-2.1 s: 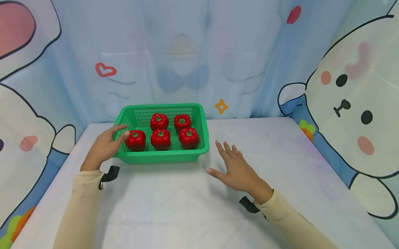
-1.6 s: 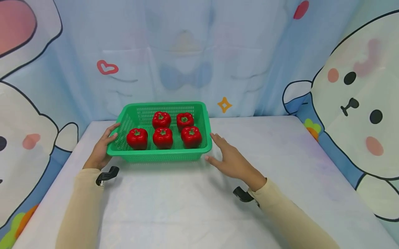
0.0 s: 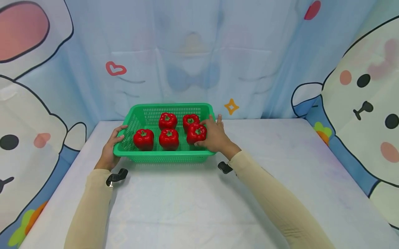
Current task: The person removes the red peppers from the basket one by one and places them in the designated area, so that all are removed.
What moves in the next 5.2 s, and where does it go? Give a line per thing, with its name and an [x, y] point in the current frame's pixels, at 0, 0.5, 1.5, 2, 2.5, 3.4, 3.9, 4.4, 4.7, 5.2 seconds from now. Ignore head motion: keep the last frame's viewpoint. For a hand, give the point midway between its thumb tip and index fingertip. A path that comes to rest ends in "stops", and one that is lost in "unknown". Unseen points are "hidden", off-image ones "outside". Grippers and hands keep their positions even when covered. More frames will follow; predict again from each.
red bell pepper: [196, 134] [198, 126] [219, 109] [228, 112] [229, 117] stops
right hand: [209, 133] [212, 126] [231, 108] [239, 109] [241, 114] [245, 111] [224, 115] [192, 130] [184, 133] [182, 136]

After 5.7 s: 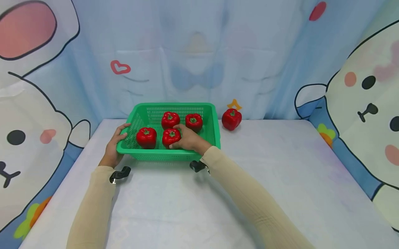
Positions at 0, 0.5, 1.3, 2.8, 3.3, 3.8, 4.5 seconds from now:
red bell pepper: [171, 138] [170, 140] [170, 138] [214, 114] [245, 107] [259, 115] [258, 120]
right hand: [184, 136] [184, 138] [182, 135] [223, 111] [253, 104] [270, 111] [270, 116]

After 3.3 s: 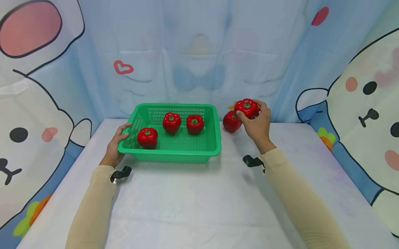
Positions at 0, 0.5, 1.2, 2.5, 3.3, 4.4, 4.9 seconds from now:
red bell pepper: [246, 109] [260, 117] [259, 122] stops
right hand: [255, 107] [272, 113] [271, 119] [196, 126] [168, 132] [160, 133] [161, 130]

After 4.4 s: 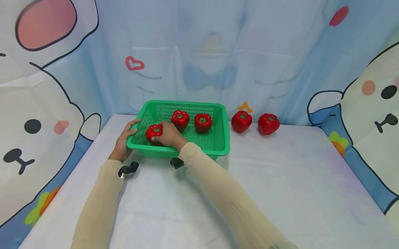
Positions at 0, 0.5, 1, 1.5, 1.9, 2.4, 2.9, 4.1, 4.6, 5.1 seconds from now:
red bell pepper: [154, 134] [155, 130] [156, 126] [158, 122] [176, 118] [233, 107] [293, 111] [296, 128] stops
right hand: [168, 130] [169, 127] [170, 123] [170, 119] [187, 115] [244, 103] [304, 105] [311, 122] [282, 100] [227, 99]

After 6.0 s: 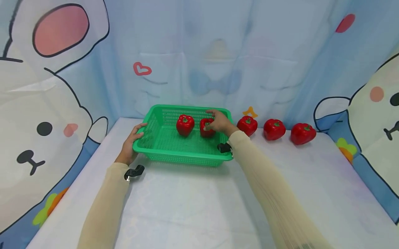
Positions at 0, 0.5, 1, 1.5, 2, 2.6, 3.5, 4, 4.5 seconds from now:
red bell pepper: [207, 127] [204, 128] [203, 128] [202, 130] [202, 124] [205, 111] [245, 129] [254, 142] [249, 146]
right hand: [217, 119] [215, 125] [216, 128] [214, 128] [213, 122] [217, 107] [254, 126] [263, 139] [260, 142]

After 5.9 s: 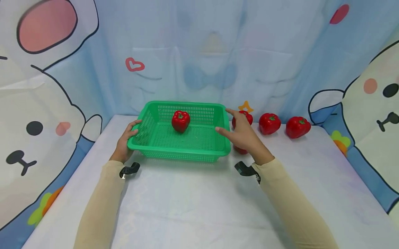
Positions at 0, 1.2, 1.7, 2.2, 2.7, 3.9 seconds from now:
red bell pepper: [181, 121] [180, 121] [180, 121] [180, 122] [181, 118] [209, 120]
right hand: [233, 119] [195, 114] [192, 116] [192, 117] [193, 113] [220, 114]

